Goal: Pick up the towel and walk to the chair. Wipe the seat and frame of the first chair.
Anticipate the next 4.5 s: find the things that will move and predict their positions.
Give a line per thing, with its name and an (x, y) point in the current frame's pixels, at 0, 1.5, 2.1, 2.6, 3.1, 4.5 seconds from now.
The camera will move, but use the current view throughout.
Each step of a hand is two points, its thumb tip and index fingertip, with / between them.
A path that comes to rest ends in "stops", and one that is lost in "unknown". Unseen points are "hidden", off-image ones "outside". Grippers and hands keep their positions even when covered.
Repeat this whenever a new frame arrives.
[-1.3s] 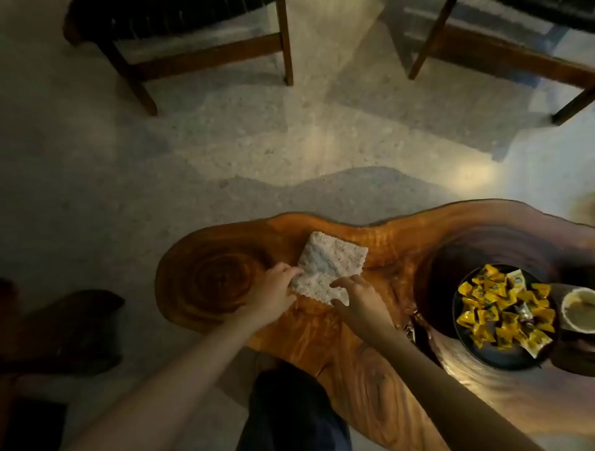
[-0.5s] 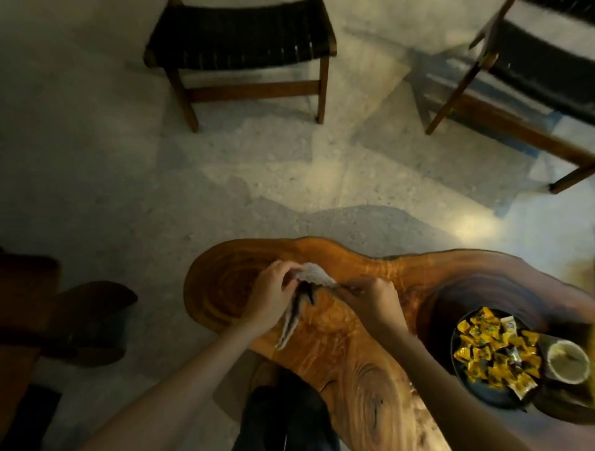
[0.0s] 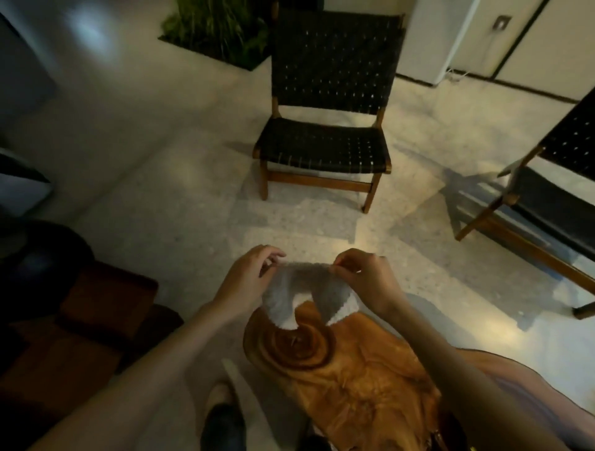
light gray towel: (310, 288) (268, 120) (279, 102) (282, 143) (286, 144) (284, 137)
left hand: (276, 266)/(285, 255) (240, 97)/(241, 101) (256, 101)/(259, 102) (264, 130)/(266, 130) (278, 141)/(281, 136) (271, 132)/(273, 124)
right hand: (333, 266)/(332, 264) (298, 101)/(297, 100) (303, 111)/(303, 111) (303, 140)/(303, 139) (284, 146)/(289, 141) (293, 123)/(297, 120)

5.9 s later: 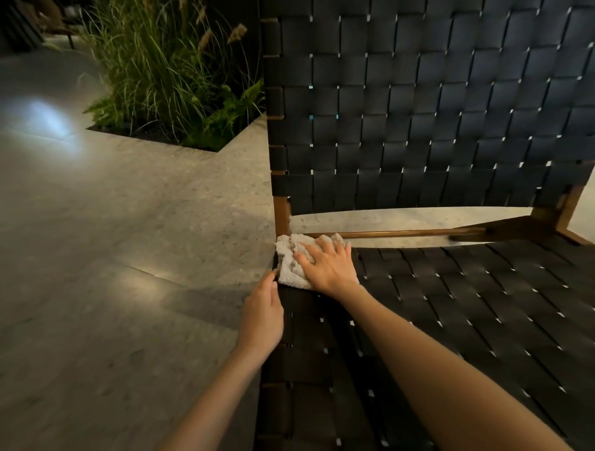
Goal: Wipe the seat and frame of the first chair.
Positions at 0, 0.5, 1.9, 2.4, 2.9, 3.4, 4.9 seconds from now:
light gray towel: (309, 259) (312, 324) (339, 261) (358, 273) (412, 408) (481, 407) (485, 365)
left hand: (273, 279)/(274, 263) (268, 331)/(272, 307) (311, 281)/(300, 257) (320, 282)/(316, 261) (339, 331)/(329, 302) (368, 339)/(357, 307) (417, 328)/(403, 298)
right hand: (298, 253)/(302, 241) (309, 328)/(306, 299) (321, 257)/(328, 240) (350, 277)/(351, 256) (409, 422)/(402, 369) (460, 410)/(458, 361) (482, 368)/(474, 332)

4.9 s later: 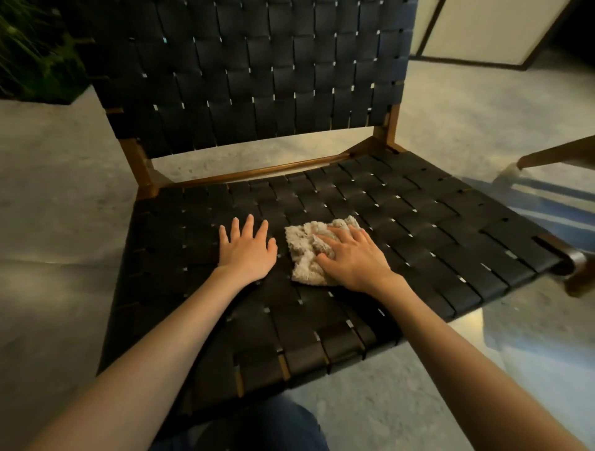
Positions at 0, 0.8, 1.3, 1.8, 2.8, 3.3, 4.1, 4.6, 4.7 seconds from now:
light gray towel: (321, 250) (391, 253) (332, 184) (342, 167) (493, 256) (470, 225) (383, 163) (393, 164) (400, 162)
left hand: (273, 237)/(264, 217) (305, 235)/(300, 215) (298, 200)/(290, 179) (295, 193)/(290, 171) (394, 253)/(383, 233) (389, 225)/(382, 206) (354, 191)/(347, 172) (322, 195)/(314, 174) (323, 196)/(315, 176)
right hand: (315, 252)/(316, 229) (371, 250)/(376, 223) (316, 183)/(320, 166) (335, 164)/(343, 151) (479, 253)/(503, 227) (450, 211)/(470, 187) (368, 156)/(374, 140) (376, 163)/(382, 151) (386, 161)/(393, 149)

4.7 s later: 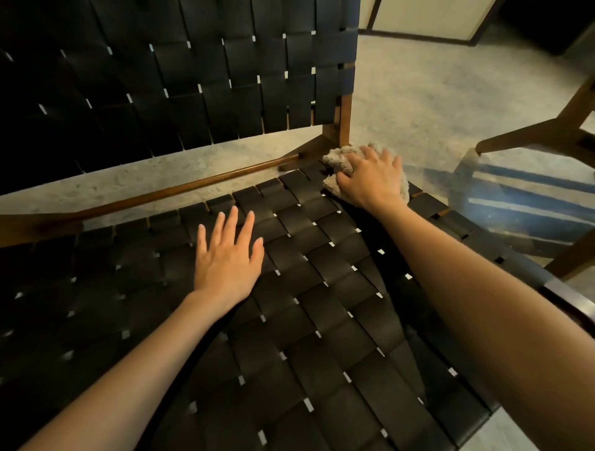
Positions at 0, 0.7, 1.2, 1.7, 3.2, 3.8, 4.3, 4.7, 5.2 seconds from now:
light gray towel: (361, 173) (390, 208) (414, 230) (384, 300) (457, 419) (566, 307) (528, 368) outside hidden
left hand: (259, 235)/(248, 205) (282, 271)/(266, 239) (299, 292)/(285, 259) (310, 330)/(298, 291) (346, 420)/(329, 354) (418, 405)/(393, 341) outside/(352, 386) outside outside
right hand: (343, 173)/(351, 156) (364, 212)/(368, 187) (388, 234)/(393, 205) (346, 304)/(341, 265) (445, 446)/(434, 401) (576, 305)/(578, 288) (511, 388)/(515, 354) outside unknown

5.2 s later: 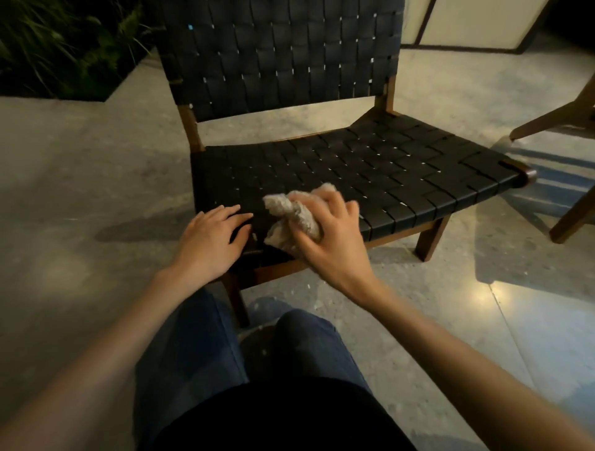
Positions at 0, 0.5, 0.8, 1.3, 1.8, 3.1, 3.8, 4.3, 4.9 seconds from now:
light gray towel: (297, 219) (254, 242) (208, 247) (215, 241) (218, 229) (207, 158) (210, 208) (223, 253) (228, 249)
left hand: (248, 223)/(251, 207) (185, 225)/(193, 207) (140, 232)/(155, 209) (212, 218)/(209, 196) (212, 205)/(194, 188) (200, 145)/(197, 143) (202, 190)/(192, 173) (223, 237)/(196, 205) (236, 276)/(206, 222)
right hand: (292, 221)/(291, 193) (245, 260)/(230, 234) (183, 250)/(178, 218) (228, 231)/(224, 206) (212, 204)/(208, 189) (208, 143)/(206, 143) (209, 190)/(202, 178) (228, 238)/(216, 212) (243, 253)/(230, 226)

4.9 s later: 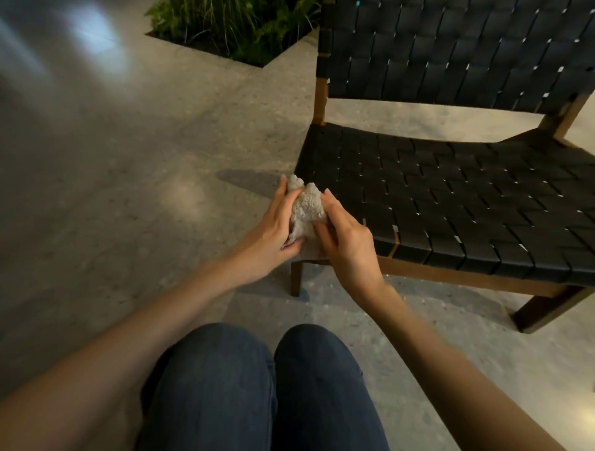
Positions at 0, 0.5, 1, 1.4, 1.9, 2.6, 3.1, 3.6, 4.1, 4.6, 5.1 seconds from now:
light gray towel: (306, 214) (314, 220) (434, 240) (546, 258) (568, 254) outside outside (505, 343) (395, 299) (356, 261) (348, 259)
left hand: (303, 242)/(297, 182) (295, 245)/(315, 198) (424, 266)/(464, 218) (541, 280)/(591, 236) (496, 244)/(510, 219) (569, 277)/(592, 247) (564, 283)/outside (500, 348)/(511, 307) (367, 293)/(372, 272) (327, 255)/(330, 246) (339, 264)/(332, 238)
right hand: (317, 222)/(316, 193) (334, 243)/(330, 221) (465, 271)/(468, 246) (587, 290)/(589, 265) (550, 247)/outside outside outside (528, 327)/(539, 323) (433, 284)/(436, 277) (400, 263)/(401, 253) (378, 252)/(377, 245)

